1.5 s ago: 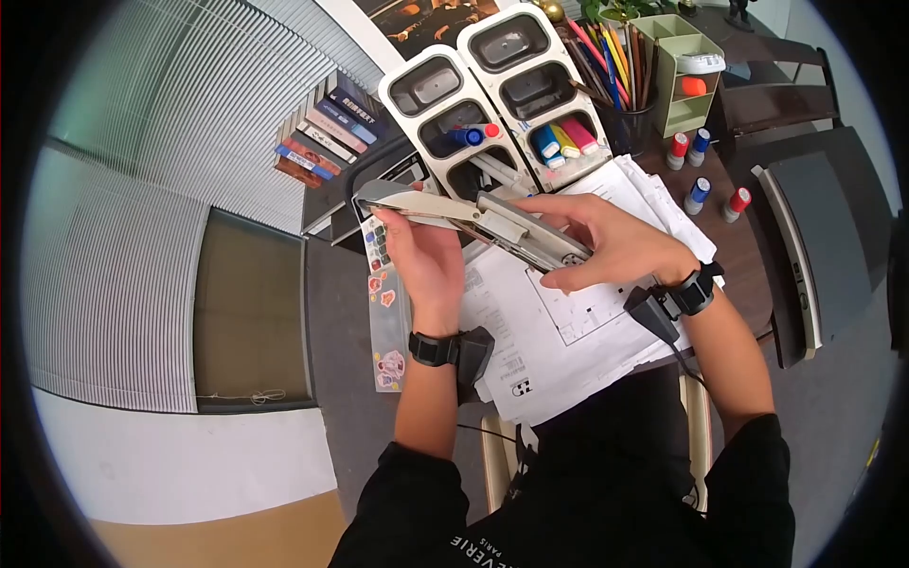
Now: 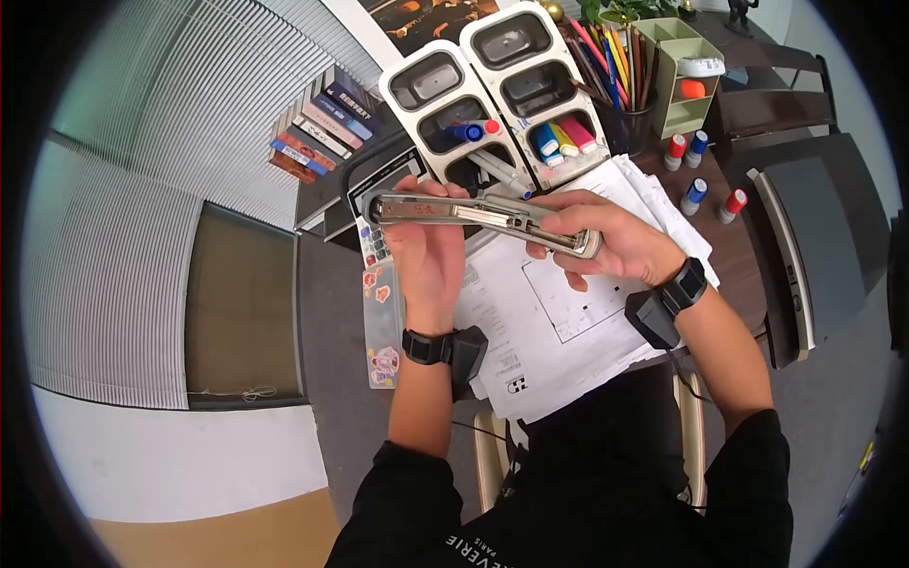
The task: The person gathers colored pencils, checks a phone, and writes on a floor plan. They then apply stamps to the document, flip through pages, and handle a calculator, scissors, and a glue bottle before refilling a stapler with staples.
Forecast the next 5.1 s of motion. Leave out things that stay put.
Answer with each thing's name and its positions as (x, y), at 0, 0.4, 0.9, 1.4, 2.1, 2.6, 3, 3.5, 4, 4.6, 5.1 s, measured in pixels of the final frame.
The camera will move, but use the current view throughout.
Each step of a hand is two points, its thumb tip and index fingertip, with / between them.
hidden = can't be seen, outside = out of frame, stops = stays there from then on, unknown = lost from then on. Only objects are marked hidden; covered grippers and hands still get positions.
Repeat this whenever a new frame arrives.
gray and beige stapler: (483, 214) (498, 223) (510, 218) (522, 227) (564, 201) (546, 209) (536, 217) (543, 185) (561, 166) (576, 163) (564, 142)
left hand: (392, 236)/(412, 176) (462, 223)/(451, 187) (488, 208)/(491, 200) (509, 222)/(490, 198) (462, 214)/(471, 198) (516, 227)/(500, 186) (522, 232)/(511, 199) (464, 209)/(468, 182) (489, 220)/(484, 186) (529, 233)/(513, 187) (527, 225)/(524, 192)
right hand: (550, 221)/(522, 227) (547, 209)/(510, 208) (544, 214)/(525, 180) (532, 246)/(522, 197) (602, 130)/(584, 128) (557, 182)/(547, 167) (543, 199)/(535, 184) (634, 117)/(587, 108) (674, 106)/(642, 96) (682, 107)/(641, 83) (649, 111)/(604, 100)

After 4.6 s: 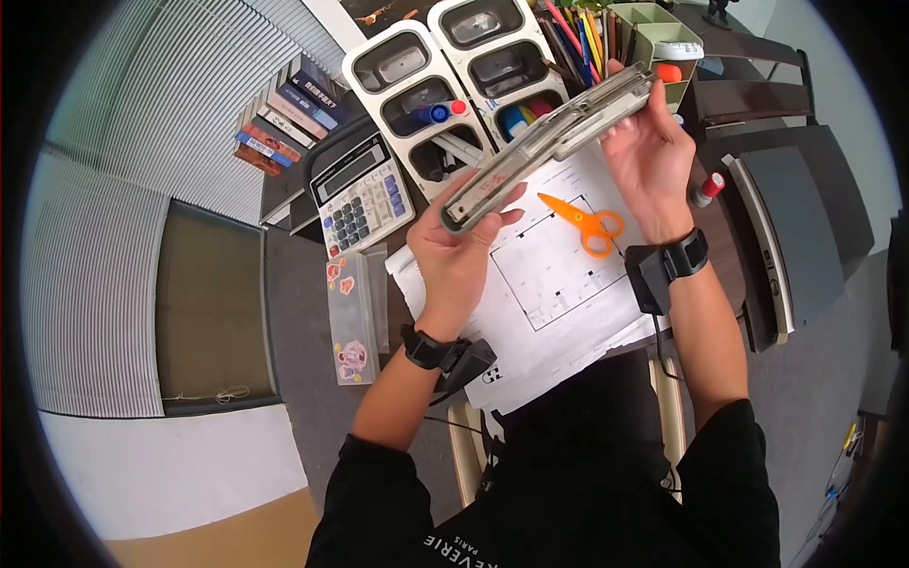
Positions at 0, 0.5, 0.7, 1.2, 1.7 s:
gray and beige stapler: (548, 142) (536, 120) (537, 119) (526, 125) (548, 116)
left hand: (499, 215)/(481, 168) (496, 207)/(492, 173) (501, 208)/(495, 174) (487, 204)/(478, 170) (523, 218)/(518, 197)
right hand: (660, 87)/(617, 63) (627, 89)/(579, 78) (612, 90)/(573, 84) (581, 99)/(555, 89) (592, 99)/(571, 64)

